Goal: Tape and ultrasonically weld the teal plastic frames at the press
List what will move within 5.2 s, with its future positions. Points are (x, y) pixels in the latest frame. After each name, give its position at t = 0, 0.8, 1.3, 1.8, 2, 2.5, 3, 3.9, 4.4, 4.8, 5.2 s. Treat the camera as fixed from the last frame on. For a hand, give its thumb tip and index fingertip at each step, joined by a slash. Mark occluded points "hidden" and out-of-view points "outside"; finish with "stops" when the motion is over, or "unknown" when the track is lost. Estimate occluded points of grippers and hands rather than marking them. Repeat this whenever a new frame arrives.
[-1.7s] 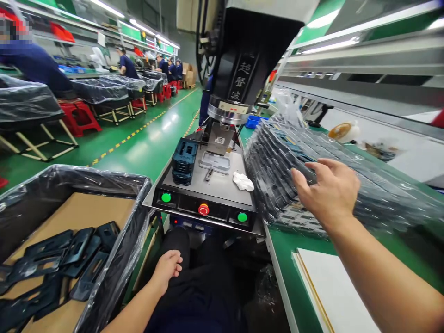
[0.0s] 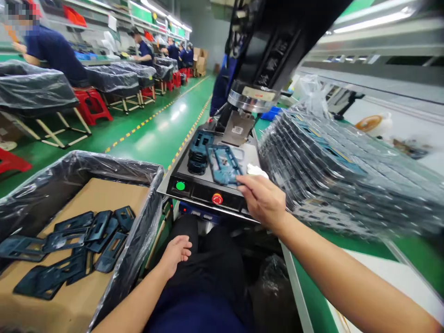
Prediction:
teal plastic frame: (225, 165) (221, 262) (217, 254) (216, 253) (218, 253) (218, 252) (218, 241) (221, 239) (216, 242) (227, 223) (237, 164)
yellow tape strip: hidden hidden hidden hidden outside (360, 283) (231, 243) (221, 247) (218, 249) (222, 228) (233, 167)
left hand: (189, 236)/(188, 238) (214, 256)/(215, 252) (211, 253)/(210, 249) (209, 252)/(209, 249) (211, 253)/(211, 249) (212, 252)/(212, 249) (205, 233)/(211, 240) (218, 247)/(212, 239) (215, 249)/(212, 240) (198, 227)/(199, 228) (198, 232)/(194, 231)
right hand: (238, 188)/(231, 179) (378, 300)/(372, 284) outside outside outside (370, 270)/(368, 272) (241, 238)/(243, 239) (231, 241)/(228, 245) (227, 258)/(225, 230) (235, 237)/(234, 214) (239, 175)/(244, 160)

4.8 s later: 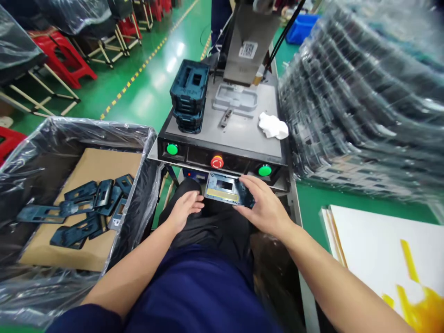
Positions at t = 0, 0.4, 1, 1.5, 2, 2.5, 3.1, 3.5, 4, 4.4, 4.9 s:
teal plastic frame: (228, 189) (246, 113) (242, 95) (235, 96) stops
yellow tape strip: (222, 194) (239, 118) (236, 99) (232, 101) (229, 98) (232, 98) stops
left hand: (197, 193)/(199, 193) (197, 197)/(195, 196) (197, 193)/(197, 194) (198, 193)/(199, 194) (200, 195)/(199, 194) (195, 192)/(190, 186) (194, 170)/(181, 154) (200, 194)/(196, 182) (198, 198)/(198, 187) stops
right hand: (237, 203)/(238, 178) (247, 128)/(256, 105) (243, 105)/(247, 93) (238, 101)/(242, 97) (230, 104)/(231, 106) (240, 158)/(242, 170) (257, 170)/(254, 180) (257, 170)/(257, 183) (256, 170)/(259, 184) (258, 169)/(262, 184) (257, 151)/(258, 163)

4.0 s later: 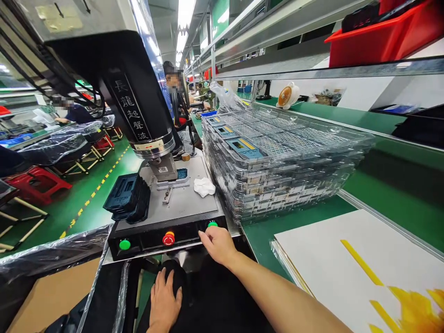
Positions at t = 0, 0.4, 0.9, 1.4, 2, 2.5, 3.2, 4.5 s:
teal plastic frame: (173, 175) (173, 175) (173, 175) (172, 175) (170, 177) (172, 264) (188, 304) (185, 302)
yellow tape strip: (168, 180) (168, 180) (168, 180) (167, 180) (163, 182) (167, 268) (181, 294) (179, 291)
left hand: (174, 287)/(172, 271) (173, 288)/(172, 272) (172, 288)/(171, 271) (172, 287)/(172, 272) (169, 288)/(170, 272) (156, 282)/(157, 276) (176, 291)/(176, 290) (163, 287)/(165, 280)
right hand: (201, 232)/(209, 244) (201, 231)/(211, 244) (190, 218)/(198, 226) (174, 181)/(176, 180) (170, 184)/(176, 185) (174, 267)/(187, 274) (191, 290)/(190, 288) (187, 277)/(183, 283)

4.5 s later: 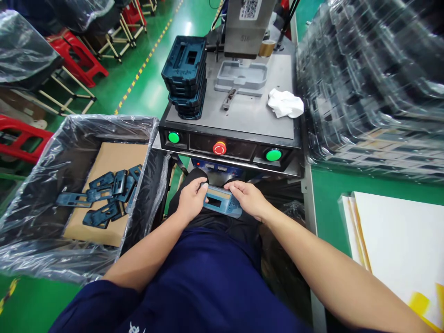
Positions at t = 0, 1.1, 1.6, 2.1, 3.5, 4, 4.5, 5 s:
teal plastic frame: (223, 201) hidden outside outside outside outside outside hidden
teal plastic frame: (185, 58) (185, 58) (185, 58) (185, 58) (198, 196) (223, 219) (217, 207) (220, 192)
yellow tape strip: (220, 192) hidden outside hidden hidden outside outside hidden
yellow tape strip: outside outside outside outside outside outside outside (243, 196)
left hand: (207, 184)/(207, 180) (205, 186)/(203, 184) (203, 191)/(199, 187) (203, 189)/(200, 187) (190, 182)/(204, 189) (219, 210)/(220, 207) (210, 203)/(213, 199) (212, 193)/(214, 192)

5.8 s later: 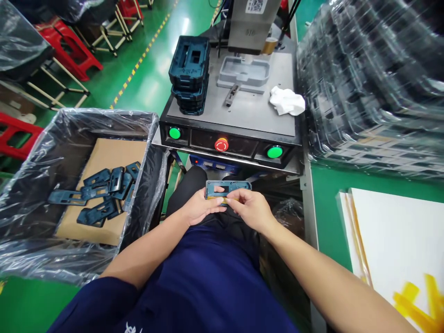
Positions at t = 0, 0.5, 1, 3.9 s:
left hand: (224, 199)/(222, 190) (221, 197)/(218, 188) (216, 195)/(214, 187) (202, 181)/(206, 183)
right hand: (227, 199)/(227, 200) (246, 185)/(244, 181) (231, 202)/(229, 202) unknown

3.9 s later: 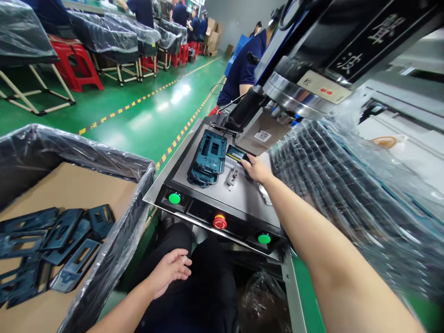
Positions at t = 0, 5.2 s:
left hand: (187, 257)/(188, 254) (210, 268)/(196, 259)

